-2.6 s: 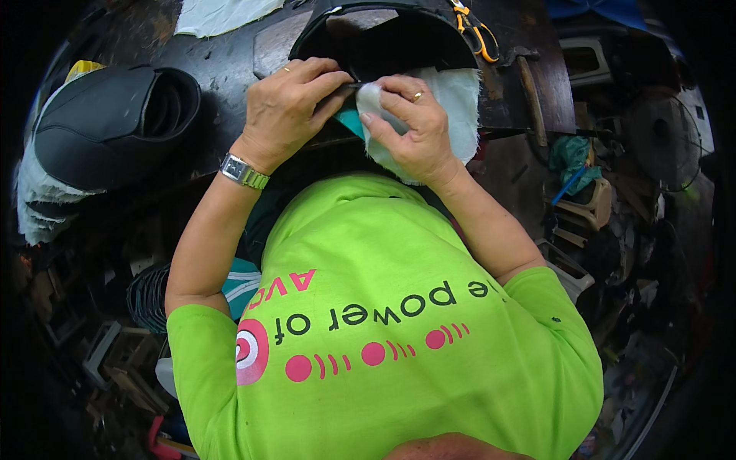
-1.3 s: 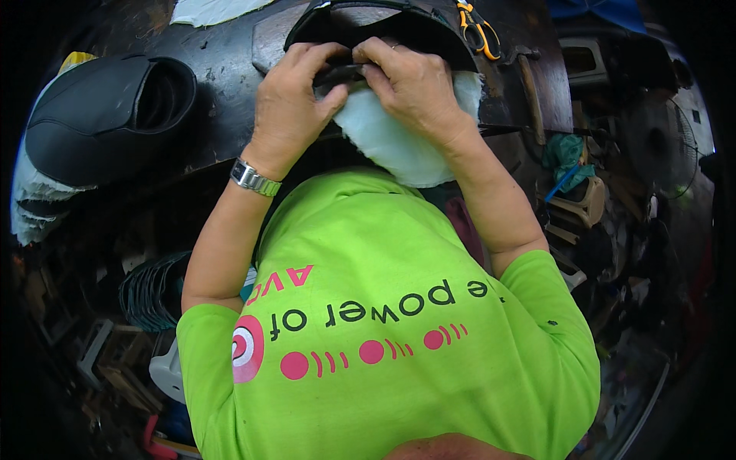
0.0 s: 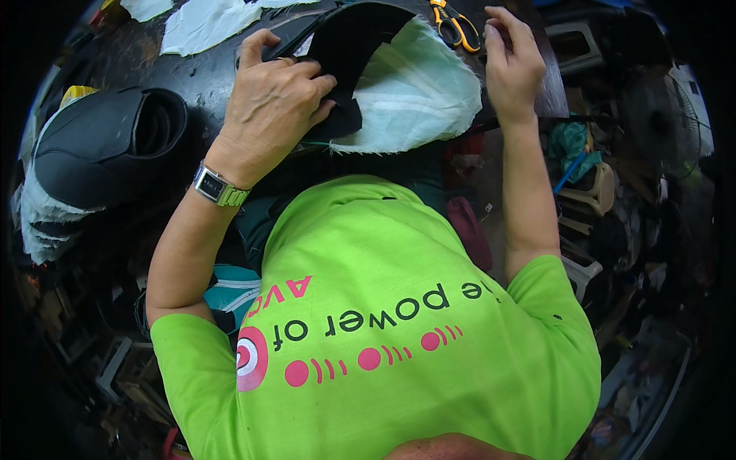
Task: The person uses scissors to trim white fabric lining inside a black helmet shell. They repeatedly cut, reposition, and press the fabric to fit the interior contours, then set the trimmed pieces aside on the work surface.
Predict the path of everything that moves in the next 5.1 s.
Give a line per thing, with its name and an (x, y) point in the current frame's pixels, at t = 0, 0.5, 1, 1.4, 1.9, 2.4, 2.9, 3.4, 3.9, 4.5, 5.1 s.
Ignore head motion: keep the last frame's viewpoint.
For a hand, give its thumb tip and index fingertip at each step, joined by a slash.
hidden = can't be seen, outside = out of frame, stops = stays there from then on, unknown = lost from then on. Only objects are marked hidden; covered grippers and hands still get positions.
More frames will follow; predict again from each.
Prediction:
black shoe upper shell with white fabric lining: (374, 75) (361, 46) (357, 44) (353, 44) (352, 42) (352, 45) (351, 47) (350, 48) (351, 50) (364, 67) (362, 55)
orange and black scissors: (449, 20) (449, 20) (449, 20) (440, 2) (404, 153) (381, 169) (378, 173) (375, 170) (373, 169) (479, 40) (465, 32)
wooden-handled hammer: hidden hidden (545, 67) (531, 62) stops
left hand: (323, 95)/(321, 87) (314, 66)/(302, 70) (299, 70)/(294, 75) (304, 66)/(302, 74) (306, 64)/(308, 72) (312, 72)/(310, 68) (310, 68)/(311, 74) (313, 73)/(312, 71) (313, 70)/(313, 77) (348, 124)/(336, 96) (326, 88)/(318, 79)
right hand: (490, 29)/(488, 13) (453, 24)/(455, 5) (520, 52)/(520, 34) (457, 23)/(458, 2) (428, 159)/(387, 161) (396, 161)/(367, 178) (393, 164)/(364, 183) (385, 166)/(361, 182) (384, 158)/(355, 180) (472, 58)/(492, 44) (350, 109)/(340, 79)

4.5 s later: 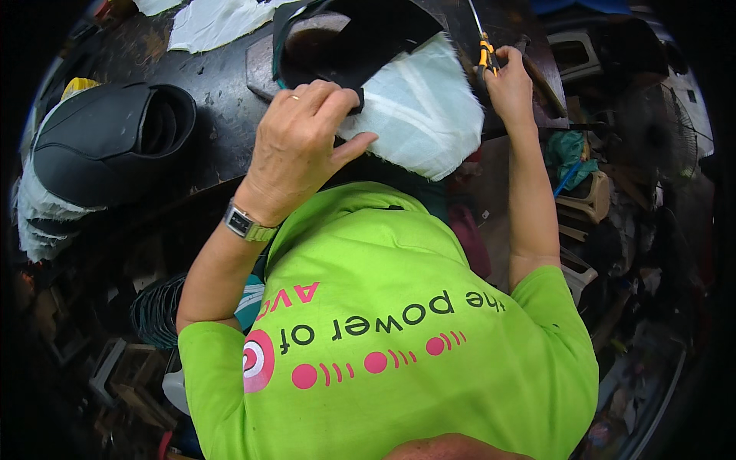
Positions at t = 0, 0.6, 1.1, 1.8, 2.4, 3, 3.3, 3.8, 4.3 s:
left hand: (360, 131)/(351, 103) (338, 94)/(330, 84) (338, 85)/(329, 76) (322, 108)/(335, 91) (337, 85)/(330, 75) (334, 106)/(340, 87) (332, 118)/(342, 96) (325, 100)/(324, 85) (333, 101)/(331, 83)
right hand: (478, 68)/(498, 55) (361, 116)/(353, 86) (362, 126)/(350, 97) (367, 112)/(359, 91) (375, 115)/(357, 93) (372, 121)/(354, 98) (375, 127)/(361, 101) (373, 125)/(359, 100) (368, 116)/(358, 93)

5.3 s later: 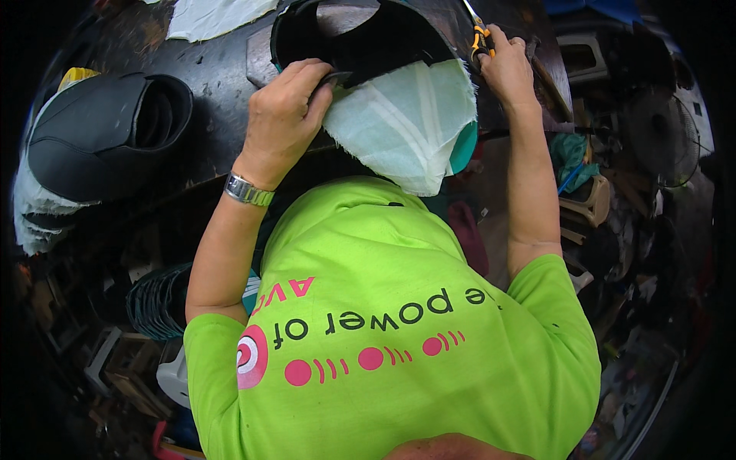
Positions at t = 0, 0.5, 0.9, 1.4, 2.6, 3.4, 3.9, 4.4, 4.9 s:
orange and black scissors: (481, 34) (536, 95) (418, 169) (425, 169) (411, 170) (410, 165) (420, 159) (426, 159) (419, 156)
left hand: (330, 85)/(328, 68) (331, 83)/(329, 68) (331, 82)/(332, 65) (330, 80)/(330, 65) (333, 76)/(328, 66) (334, 77)/(331, 65) (334, 100)/(340, 82) (333, 106)/(340, 88) (332, 106)/(338, 90)
right hand: (484, 53)/(490, 26) (533, 127)/(514, 70) (424, 187)/(407, 165) (439, 178)/(412, 163) (425, 179)/(400, 165) (432, 168)/(400, 169) (447, 162)/(414, 165) (446, 168)/(419, 155) (447, 164)/(418, 161)

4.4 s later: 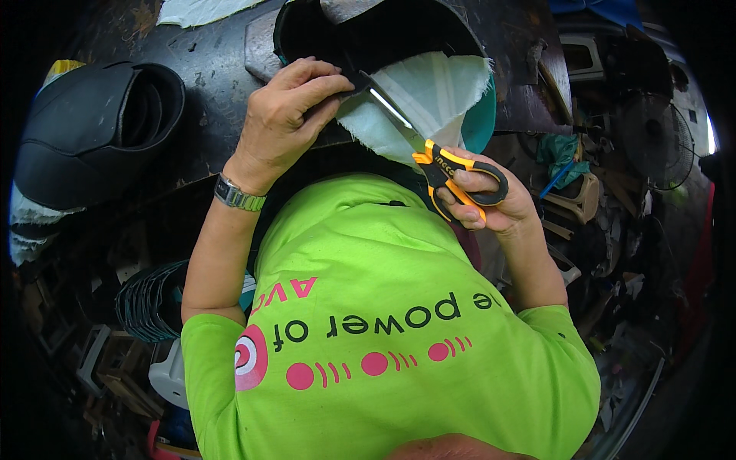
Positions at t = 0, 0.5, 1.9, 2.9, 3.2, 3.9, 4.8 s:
black shoe upper shell with white fabric lining: (391, 60) (391, 64) (391, 70) (394, 67) (394, 66) (395, 69) (392, 76)
orange and black scissors: (439, 163) (433, 161) (422, 174) (483, 45) (496, 50) stops
wooden-handled hammer: (550, 78) (550, 78) (550, 78) (550, 78) (550, 78) (550, 78) (538, 68)
left hand: (337, 101)/(347, 82) (336, 100)/(344, 83) (332, 92)/(336, 76) (348, 135)/(362, 87) (348, 132)/(361, 88) (338, 127)/(363, 92) (328, 16)/outside
right hand: (455, 171)/(424, 154) (455, 166)/(423, 161) (438, 182)/(404, 169) (482, 63)/(489, 43) (492, 45)/(498, 16) (374, 78)/(384, 66) (543, 88)/(547, 72)

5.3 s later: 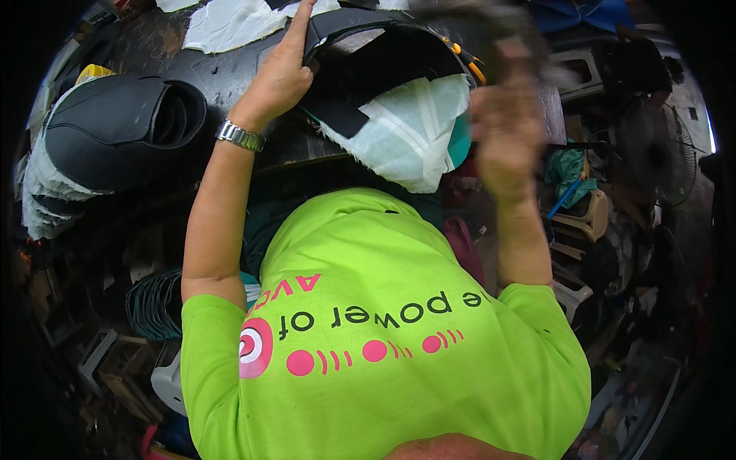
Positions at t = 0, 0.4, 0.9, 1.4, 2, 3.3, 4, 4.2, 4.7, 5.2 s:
black shoe upper shell with white fabric lining: (385, 92) (386, 83) (369, 99) (371, 96) (323, 110) (328, 108) (334, 74) (341, 74) (342, 89) (360, 95)
orange and black scissors: (465, 60) (465, 60) (465, 60) (465, 60) (465, 60) (465, 60) (465, 60) (465, 60) (459, 56) (468, 166)
wooden-handled hammer: (500, 52) (383, 122) (433, 83) (369, 41) (353, 70) (353, 55) (524, 75) (524, 91) (530, 111) (530, 111)
left hand: (295, 66)/(295, 4) (311, 59)/outside (319, 60)/(312, 7) (335, 21)/(345, 4) (304, 18)/(314, 5) (320, 8)/(318, 1) (257, 58)/(226, 36) (301, 124)/(262, 61) (360, 169)/(357, 141) (368, 134)/(377, 126)
right hand: (476, 94)/(494, 46) (398, 152)/(389, 113) (414, 137)/(412, 102) (375, 76)/(369, 39) (368, 93)/(359, 58) (363, 91)/(362, 59) (519, 94)/(529, 78) (527, 105)/(539, 89) (468, 70)/(465, 47) (462, 185)/(460, 145)

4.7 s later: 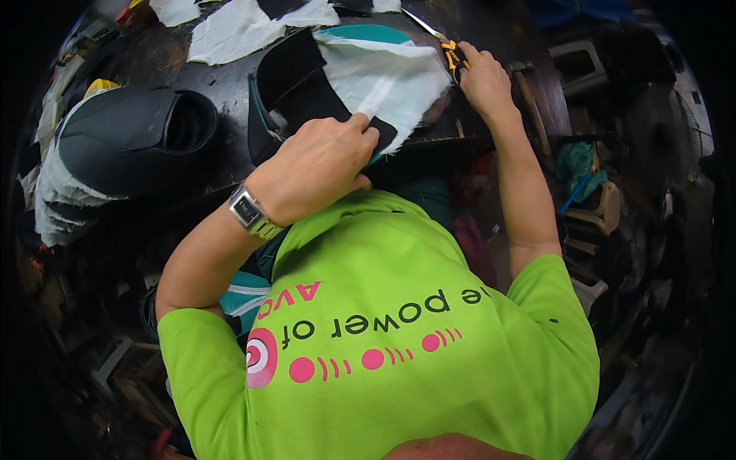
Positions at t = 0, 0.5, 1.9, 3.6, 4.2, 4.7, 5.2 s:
black shoe upper shell with white fabric lining: (339, 92) (358, 97) (368, 94) (327, 87) (325, 90) (331, 89) (344, 98)
orange and black scissors: (451, 52) (458, 155) (413, 216) (470, 68) stops
wooden-handled hammer: (530, 101) (530, 101) (530, 101) (530, 101) (530, 101) (520, 81) (481, 56)
left hand: (362, 168)/(358, 141) (369, 134)/(376, 127) (385, 125)/(382, 120) (384, 153)/(398, 104) (386, 163)/(398, 113) (363, 152)/(372, 100) (295, 89)/(290, 31)
right hand: (465, 67)/(461, 44) (463, 179)/(459, 139) (427, 245)/(431, 200) (475, 94)/(478, 76) (389, 88)/(401, 92) (503, 81)/(514, 60) (459, 88)/(471, 59)

